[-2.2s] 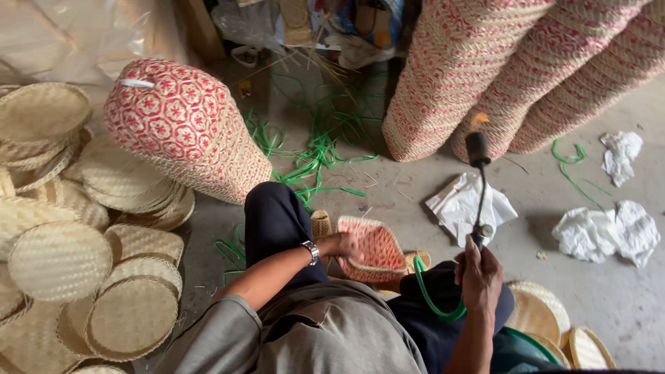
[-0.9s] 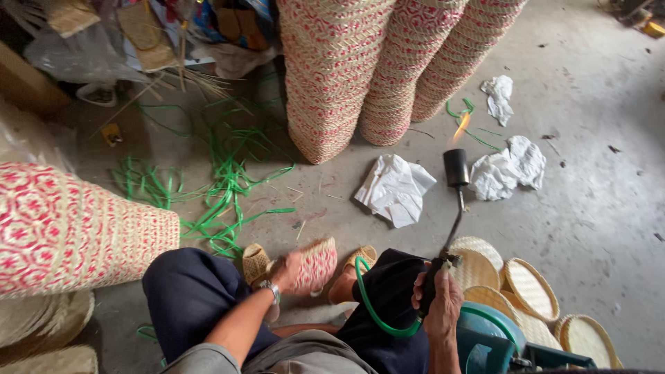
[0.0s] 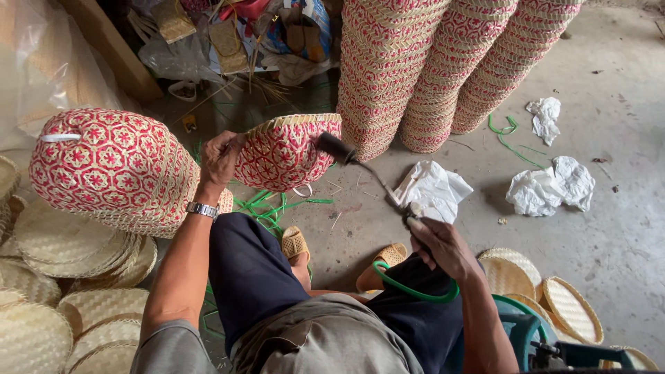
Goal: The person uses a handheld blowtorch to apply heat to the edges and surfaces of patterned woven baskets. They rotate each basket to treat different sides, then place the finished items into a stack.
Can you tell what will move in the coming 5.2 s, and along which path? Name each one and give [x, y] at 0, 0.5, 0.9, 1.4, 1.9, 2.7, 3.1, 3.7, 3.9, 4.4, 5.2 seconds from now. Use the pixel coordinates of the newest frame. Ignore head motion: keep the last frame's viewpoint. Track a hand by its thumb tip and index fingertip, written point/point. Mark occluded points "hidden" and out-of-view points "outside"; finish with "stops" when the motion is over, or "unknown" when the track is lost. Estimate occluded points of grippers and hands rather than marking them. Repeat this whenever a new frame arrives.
gas blowtorch with green hose: [395, 199] [409, 206] [406, 208] [392, 212] [381, 217] [381, 210] [383, 197] [364, 184] [351, 198] [364, 194] [325, 186]
red-patterned woven basket: [286, 152] [278, 151] [270, 141] [270, 121] [275, 122] [263, 133] [269, 148] [266, 148] [266, 138] [224, 113] [72, 141]
left hand: [242, 137]/[243, 145] [211, 135]/[228, 136] [228, 157]/[237, 141] [224, 150]/[246, 134] [232, 148]/[252, 133] [213, 144]/[229, 141] [215, 149]/[227, 164] [232, 150]/[239, 162] [234, 145]/[243, 149] [187, 146]/[185, 139] [60, 189]/[70, 181]
right hand: [415, 221]/[419, 247] [432, 232]/[427, 254] [429, 237]/[418, 249] [410, 242]/[411, 264] [401, 238]/[405, 262] [399, 231]/[404, 255] [402, 213]/[404, 237] [381, 204]/[392, 228] [374, 214]/[386, 235] [384, 218]/[391, 236] [346, 213]/[357, 232]

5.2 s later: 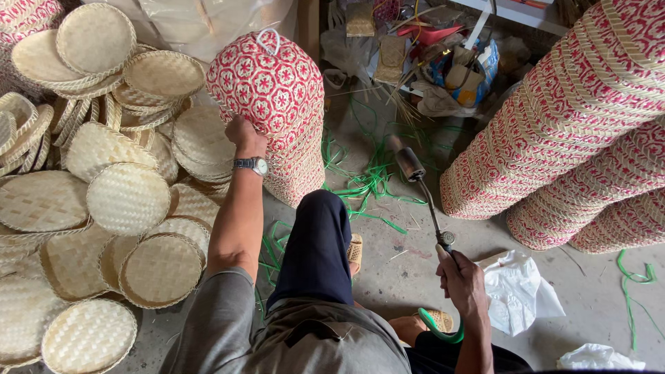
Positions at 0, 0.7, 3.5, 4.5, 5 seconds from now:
gas blowtorch with green hose: [433, 216] [429, 216] [447, 213] [455, 216] [450, 211]
red-patterned woven basket: [265, 83] [270, 95] [232, 109] stops
red-patterned woven basket: hidden hidden [634, 69] outside [314, 7]
left hand: [237, 112]/[244, 109] [287, 83]/[242, 38] [656, 21]/outside outside [290, 19]/[306, 23]
right hand: [440, 250]/[439, 273] [434, 247]/[434, 270] [439, 243]/[446, 255] [447, 247]/[449, 262] [443, 242]/[445, 258]

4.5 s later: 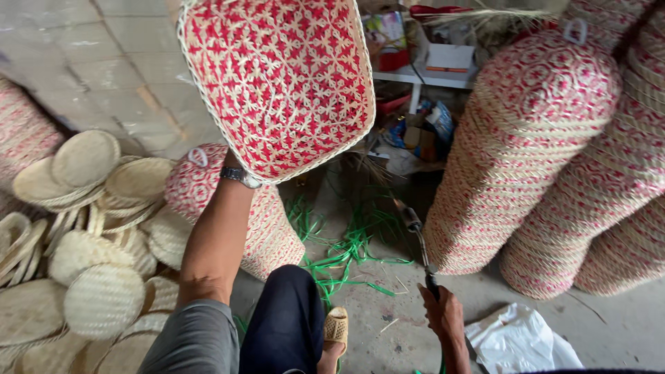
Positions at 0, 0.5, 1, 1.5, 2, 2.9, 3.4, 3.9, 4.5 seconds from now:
gas blowtorch with green hose: [424, 255] [417, 250] [422, 252] [420, 250] [416, 248] [409, 253] [416, 257] [412, 255] [406, 255]
red-patterned woven basket: [279, 83] [247, 97] [207, 113] [213, 156] [218, 174] stops
red-patterned woven basket: [551, 83] [551, 83] [551, 83] [551, 83] hidden hidden hidden [440, 42] [241, 80]
left hand: [264, 85]/[285, 86] [219, 113]/[234, 113] [141, 72]/[134, 65] [189, 131]/[180, 127] [197, 127]/[174, 111] unknown
right hand: [420, 288]/[427, 303] [414, 283]/[422, 299] [419, 285]/[427, 300] [418, 283]/[424, 294] [413, 281]/[419, 294] [406, 282]/[416, 291] [412, 287]/[421, 294] [411, 288]/[419, 297] [407, 291]/[418, 302]

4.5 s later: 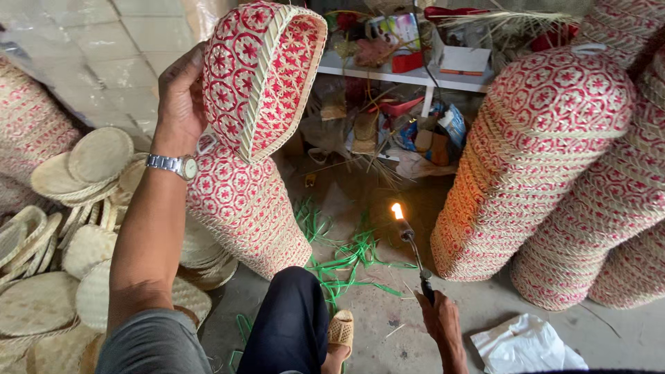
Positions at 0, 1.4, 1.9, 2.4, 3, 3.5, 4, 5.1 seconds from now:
gas blowtorch with green hose: [418, 258] [406, 225] [443, 232] [468, 230] [475, 224] [444, 248] [428, 246] [418, 237]
red-patterned woven basket: [262, 81] [276, 86] [283, 112] [290, 144] [299, 135] [302, 101] [314, 106] [349, 159]
left hand: [197, 53]/[209, 41] [268, 110]/[223, 63] [231, 116]/[221, 68] [235, 120]/[248, 86] [252, 126]/[281, 116] [251, 120]/[271, 107] [261, 123]/[272, 115] [284, 146]/[306, 136]
right hand: [418, 293]/[429, 305] [411, 267]/[418, 277] [466, 283]/[469, 305] [494, 277]/[498, 299] [495, 275]/[496, 300] [460, 296]/[463, 319] [445, 300]/[452, 324] [437, 281]/[445, 284]

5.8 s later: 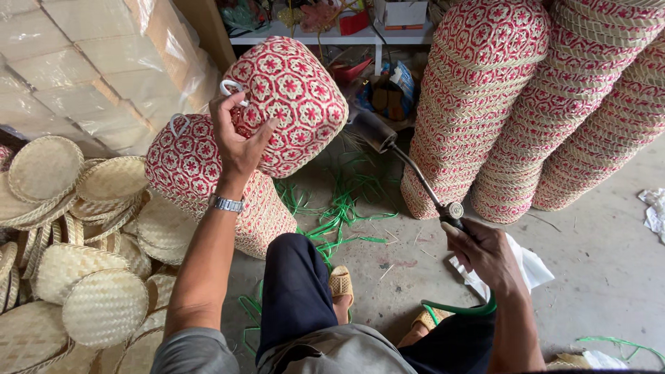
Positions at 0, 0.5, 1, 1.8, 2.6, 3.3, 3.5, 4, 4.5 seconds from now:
gas blowtorch with green hose: [426, 185] [407, 178] [413, 190] [405, 190] [403, 189] [389, 207] [384, 205] [394, 210] [394, 210]
red-patterned woven basket: [284, 106] [251, 93] [149, 110] [187, 148] [193, 132] [174, 168] stops
red-patterned woven basket: [490, 36] [490, 36] [490, 36] [490, 36] [490, 36] [490, 36] [490, 36] [422, 24] [353, 11]
left hand: [276, 121]/[243, 96] [259, 130]/[221, 98] [141, 76]/[102, 63] [199, 138]/[151, 105] [201, 110]/[168, 88] [426, 68]/[427, 43] [501, 28]/outside unknown
right hand: [447, 225]/[451, 245] [432, 215]/[439, 235] [430, 227]/[433, 244] [418, 225]/[424, 244] [413, 220]/[418, 238] [397, 230]/[400, 244] [393, 230]/[399, 243] [398, 227]/[406, 240] [400, 232]/[407, 244]

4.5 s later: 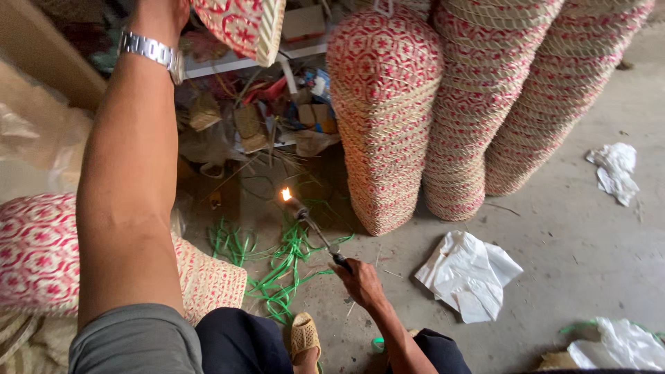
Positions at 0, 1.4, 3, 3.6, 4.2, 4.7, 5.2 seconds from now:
gas blowtorch with green hose: [324, 241] [330, 247] [308, 257] [317, 256] [320, 257] [343, 251] [349, 257]
red-patterned woven basket: [239, 26] [20, 196] [9, 262] stops
nested red-patterned woven baskets: [384, 54] [384, 54] [384, 54] [340, 58] [286, 64] [148, 133] [90, 184]
left hand: [269, 2]/outside outside unknown
right hand: [333, 265]/[346, 274] [341, 277]/[354, 292] [316, 285]/[329, 292] [324, 285]/[338, 293] [328, 285]/[342, 295] [351, 288]/[360, 306] [362, 308]/[366, 323]

